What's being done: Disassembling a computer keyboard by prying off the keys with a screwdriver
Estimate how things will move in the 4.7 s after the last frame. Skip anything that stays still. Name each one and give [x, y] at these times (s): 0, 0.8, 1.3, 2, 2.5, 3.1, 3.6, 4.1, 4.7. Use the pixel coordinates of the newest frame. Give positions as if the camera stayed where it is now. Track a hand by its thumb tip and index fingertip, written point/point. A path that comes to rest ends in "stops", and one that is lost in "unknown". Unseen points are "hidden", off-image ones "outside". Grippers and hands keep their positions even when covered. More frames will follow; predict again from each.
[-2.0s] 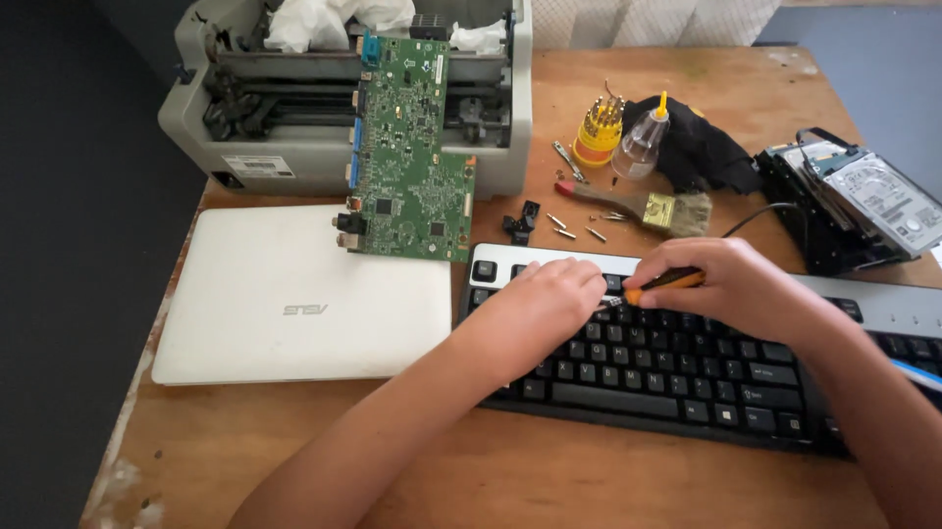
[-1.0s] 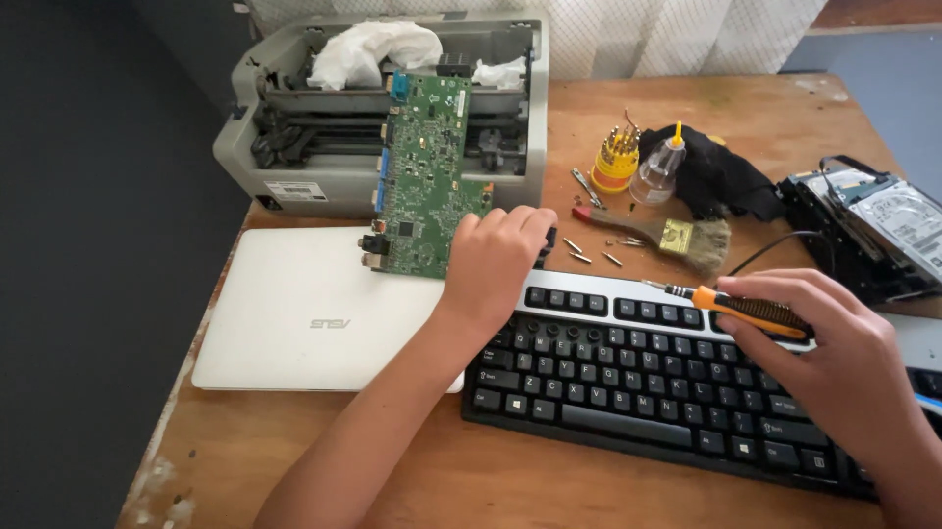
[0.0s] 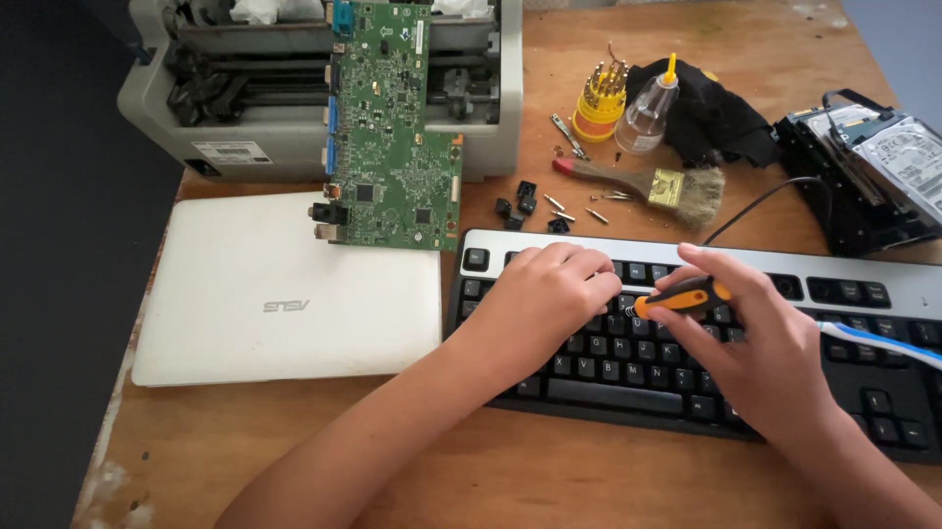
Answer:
orange and black screwdriver: [680, 298] [672, 296] [694, 327] [692, 337] [682, 310] [666, 297] [684, 304] [676, 306] [696, 290]
right hand: [657, 317]/[686, 250] [657, 323]/[643, 303] [685, 344]/[659, 328] [700, 363]/[664, 325] [692, 334]/[668, 314] [662, 310]/[644, 297] [684, 319]/[656, 300] [673, 320]/[647, 302] [690, 308]/[662, 289]

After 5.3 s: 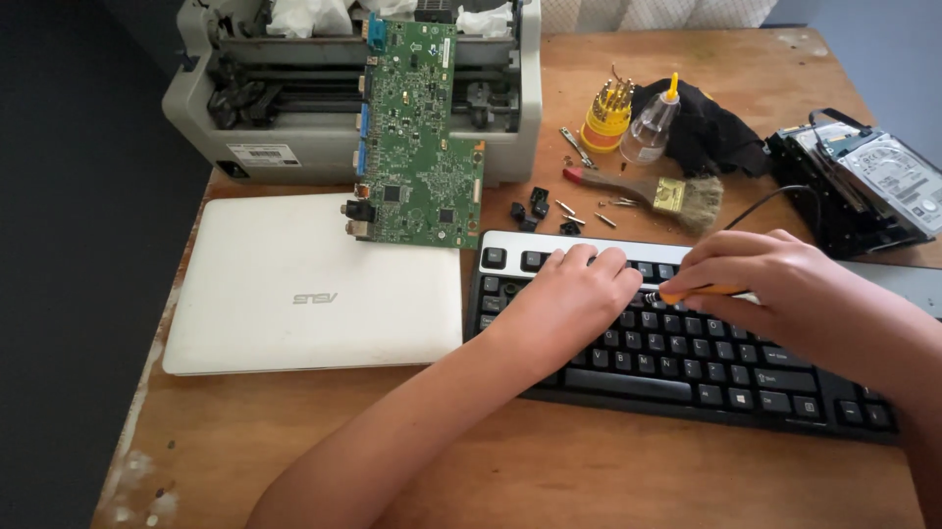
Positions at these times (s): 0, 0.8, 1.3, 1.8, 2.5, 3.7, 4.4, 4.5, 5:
orange and black screwdriver: [698, 292] [704, 294] [696, 316] [688, 326] [730, 298] [678, 273] [680, 279] [676, 279] [683, 267]
right hand: [686, 309]/[668, 300] [694, 311]/[671, 297] [683, 332]/[666, 313] [700, 347]/[672, 302] [718, 318]/[754, 252] [657, 303]/[663, 277] [664, 300]/[677, 283] [666, 292]/[684, 285] [664, 296]/[661, 277]

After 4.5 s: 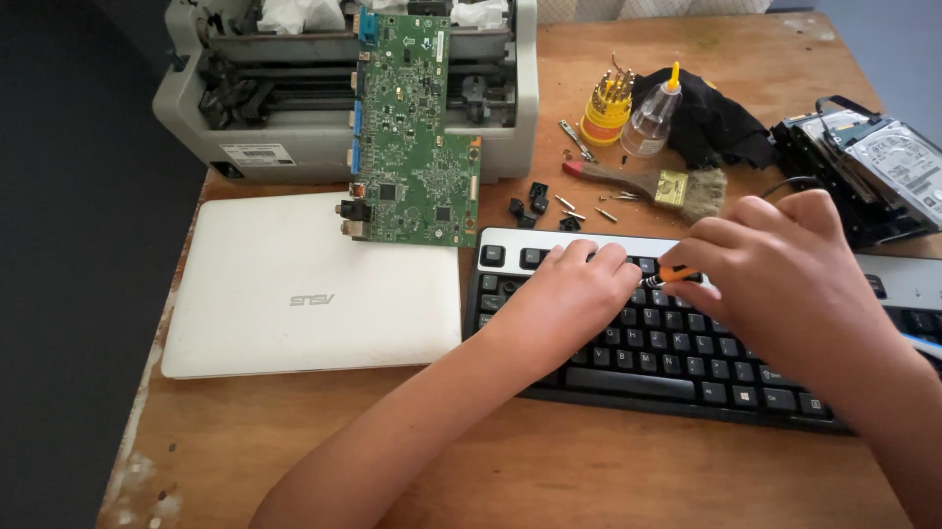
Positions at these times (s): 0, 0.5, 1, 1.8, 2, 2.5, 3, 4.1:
orange and black screwdriver: [680, 273] [687, 261] [686, 262] [688, 270] [697, 273] [673, 291] [689, 285] [741, 278]
left hand: [603, 288]/[613, 286] [596, 290]/[613, 287] [593, 294]/[615, 284] [595, 290]/[615, 283] [596, 291]/[616, 283] [603, 288]/[613, 283] [607, 287]/[616, 283] [589, 248]/[606, 234]
right hand: [670, 286]/[688, 280] [668, 291]/[664, 271] [669, 293]/[667, 269] [666, 292]/[671, 274] [672, 298]/[674, 275] [661, 302]/[677, 295] [666, 304]/[675, 282] [712, 289]/[715, 267]

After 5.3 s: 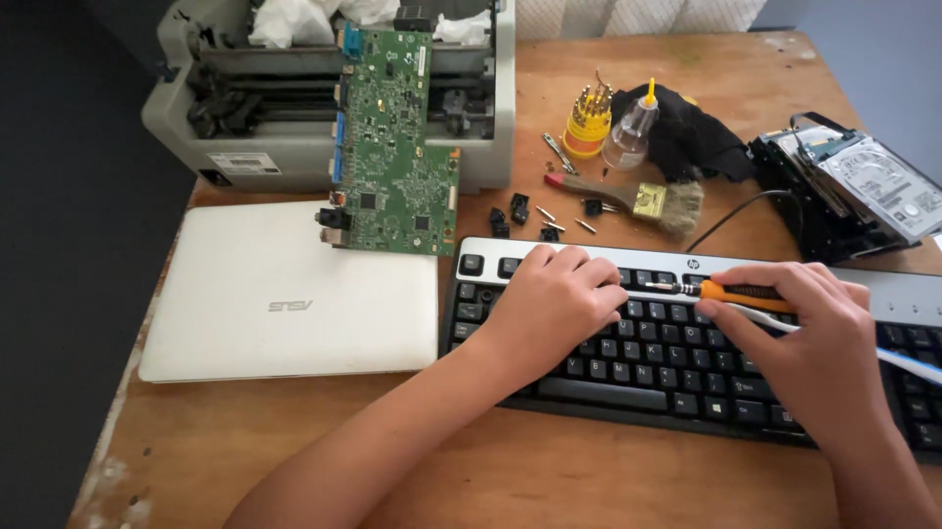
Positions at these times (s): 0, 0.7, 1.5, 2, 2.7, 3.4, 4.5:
orange and black screwdriver: [733, 295] [702, 310] [694, 323] [694, 342] [687, 331] [667, 318] [681, 311]
right hand: [707, 307]/[718, 287] [679, 322]/[692, 318] [665, 336]/[662, 327] [666, 350]/[669, 335] [665, 346]/[665, 333] [650, 332]/[654, 322] [665, 331]/[661, 320]

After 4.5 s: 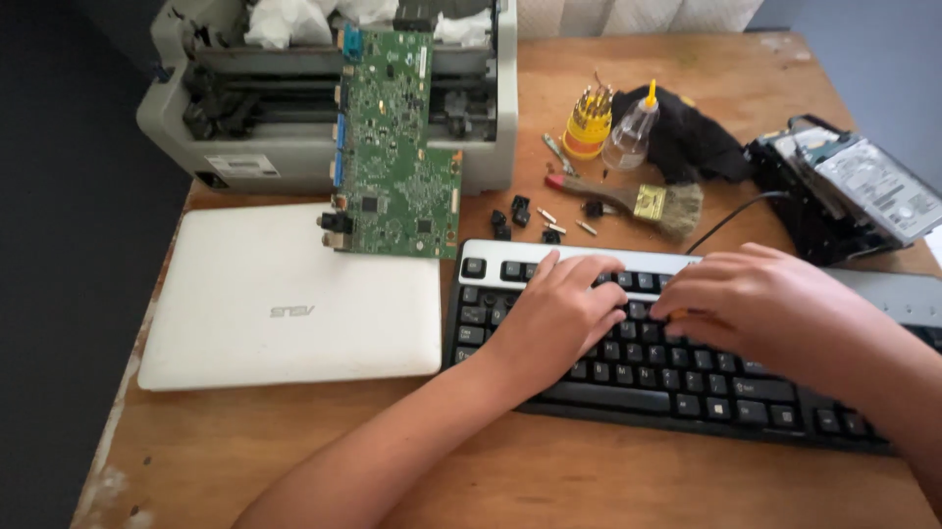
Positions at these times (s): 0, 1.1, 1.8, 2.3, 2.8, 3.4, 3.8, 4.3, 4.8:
orange and black screwdriver: [683, 313] [672, 333] [665, 332] [654, 315] [641, 308] [666, 289] [679, 287] [735, 279] [728, 285]
black keycap: hidden hidden hidden hidden hidden [611, 300] [584, 280] [551, 256] [518, 232]
left hand: [620, 315]/[616, 303] [610, 310]/[605, 303] [608, 310]/[605, 301] [610, 311]/[609, 295] [609, 314]/[610, 293] [605, 318]/[608, 293] [609, 312]/[615, 285] [526, 218]/[544, 209] [619, 295]/[613, 295]
right hand: [667, 333]/[662, 322] [649, 346]/[645, 331] [650, 347]/[644, 330] [644, 328]/[651, 320] [636, 321]/[644, 325] [635, 306]/[637, 298] [651, 304]/[651, 289] [711, 290]/[707, 272] [714, 278]/[723, 302]

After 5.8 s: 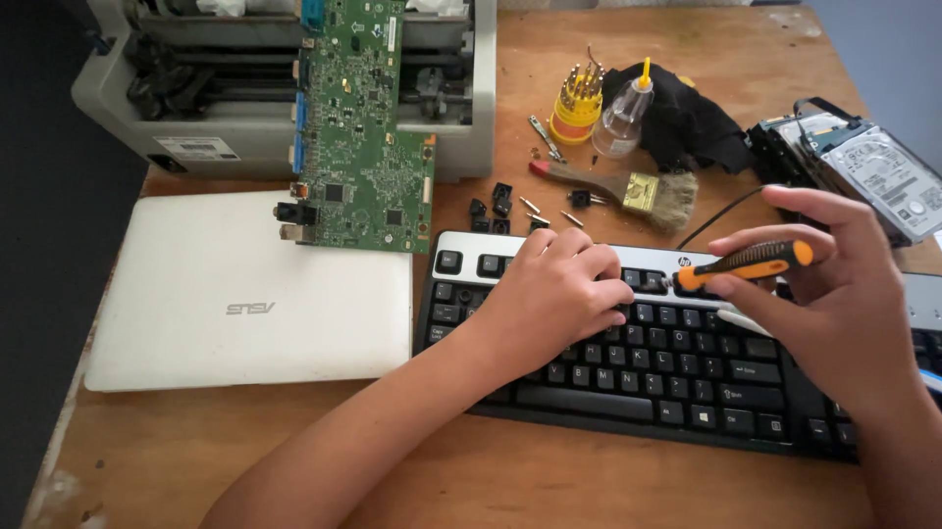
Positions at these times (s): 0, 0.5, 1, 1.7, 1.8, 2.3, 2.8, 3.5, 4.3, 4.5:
orange and black screwdriver: [739, 266] [718, 273] [708, 308] [705, 308] [712, 313] [715, 339] [709, 348] [676, 334] [714, 291] [720, 292]
left hand: [618, 317]/[609, 300] [617, 313]/[622, 300] [616, 312]/[623, 299] [617, 312]/[619, 297] [612, 307]/[620, 297] [608, 300]/[624, 298] [609, 297]/[625, 299] [619, 300]/[626, 305] [611, 292]/[624, 296] [606, 294]/[623, 295]
right hand: [715, 289]/[767, 199] [691, 296]/[725, 230] [678, 330]/[710, 283] [679, 327]/[671, 318] [684, 331]/[669, 322] [695, 351]/[682, 321] [695, 362]/[684, 331] [679, 335]/[704, 348] [691, 316]/[677, 301] [693, 318]/[673, 298]

